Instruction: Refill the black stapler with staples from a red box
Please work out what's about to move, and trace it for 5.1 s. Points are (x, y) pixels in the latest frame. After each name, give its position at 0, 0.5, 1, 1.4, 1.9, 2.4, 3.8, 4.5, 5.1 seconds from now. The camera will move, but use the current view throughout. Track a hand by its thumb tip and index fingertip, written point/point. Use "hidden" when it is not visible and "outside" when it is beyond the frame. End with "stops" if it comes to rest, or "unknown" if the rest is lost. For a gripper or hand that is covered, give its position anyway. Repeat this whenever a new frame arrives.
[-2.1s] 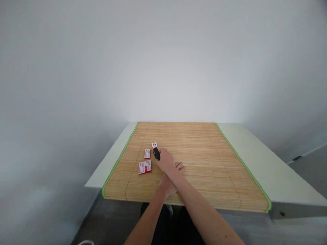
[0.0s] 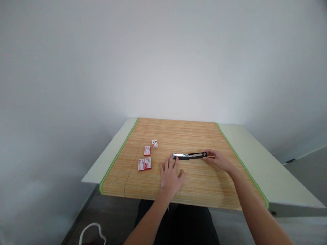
red staple box: (148, 163) (148, 163) (152, 165) (177, 171) (181, 173) (181, 175) (177, 175) (186, 175) (182, 176)
left hand: (183, 171)/(180, 157) (180, 173)/(179, 159) (153, 166)/(152, 160) (177, 178)/(181, 168) (176, 177)/(176, 170) (176, 180)/(177, 171) (172, 180)/(173, 172) (172, 180)/(173, 172) (179, 181)/(177, 172)
right hand: (205, 158)/(203, 154) (206, 167)/(211, 157) (206, 169)/(211, 159) (206, 169)/(210, 160) (190, 179)/(189, 174) (189, 180)/(187, 172) (180, 174)/(182, 173) (194, 180)/(191, 171) (188, 180)/(186, 177)

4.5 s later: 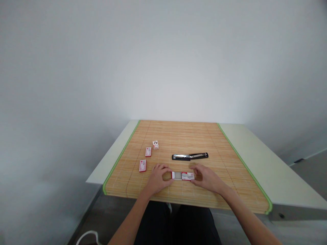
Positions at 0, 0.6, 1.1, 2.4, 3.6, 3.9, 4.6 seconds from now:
black stapler: (190, 157) (190, 157) (190, 157) (191, 164) (188, 164) (182, 164) (194, 163)
left hand: (173, 180)/(173, 173) (179, 181)/(178, 173) (178, 179)/(177, 171) (179, 169)/(177, 163) (178, 169)/(177, 163) (178, 170)/(177, 163) (183, 180)/(186, 169)
right hand: (194, 180)/(192, 171) (188, 180)/(187, 178) (182, 175)/(182, 175) (181, 164)/(180, 163) (198, 164)/(197, 162) (183, 166)/(181, 162) (196, 168)/(197, 162)

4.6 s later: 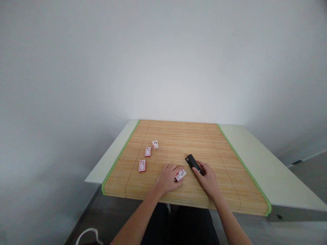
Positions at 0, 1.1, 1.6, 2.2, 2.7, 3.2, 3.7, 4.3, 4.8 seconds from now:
red staple box: (142, 165) (142, 165) (142, 165) (142, 165) (143, 167) (183, 172) stops
red staple box: (148, 152) (148, 152) (148, 152) (148, 152) (148, 152) (148, 152) (148, 152) (148, 152) (178, 164)
left hand: (183, 180)/(185, 170) (185, 183)/(183, 168) (186, 182)/(184, 169) (187, 186)/(180, 161) (145, 172)/(145, 162) (185, 181)/(185, 167) (187, 181)/(185, 166) (151, 158)/(148, 146) (178, 172)/(177, 158)
right hand: (196, 169)/(197, 162) (191, 173)/(192, 165) (191, 173)/(192, 164) (197, 171)/(199, 162) (198, 171)/(197, 163) (193, 173)/(193, 164) stops

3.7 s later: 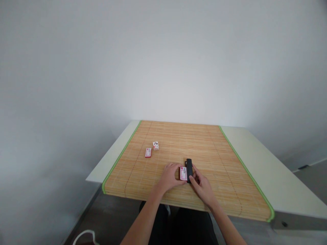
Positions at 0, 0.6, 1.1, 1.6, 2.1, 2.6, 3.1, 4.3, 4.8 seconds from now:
black stapler: (189, 170) (189, 170) (189, 170) (190, 170) (190, 170) (190, 169) (190, 170) (219, 169) (226, 167)
red staple box: (148, 152) (148, 153) (178, 165) (184, 172) (184, 172) (184, 172) (184, 173) (215, 173) (222, 171)
small white patterned box: (155, 146) (155, 146) (155, 146) (155, 146) (156, 145) (173, 155) (182, 161) (209, 161) (215, 159)
left hand: (186, 183)/(185, 168) (151, 158)/(149, 147) (177, 174)/(177, 159) (185, 181)/(186, 166) (157, 144)/(155, 140) (173, 155)/(173, 149) (181, 161)/(180, 157) (214, 165)/(212, 160) (222, 169)/(220, 159)
right hand: (191, 176)/(192, 165) (195, 174)/(198, 163) (193, 175)/(195, 164) (192, 176)/(193, 165) (194, 175)/(195, 164) (191, 177)/(194, 164) (186, 182)/(192, 164) (217, 181)/(217, 164) (225, 180)/(223, 165)

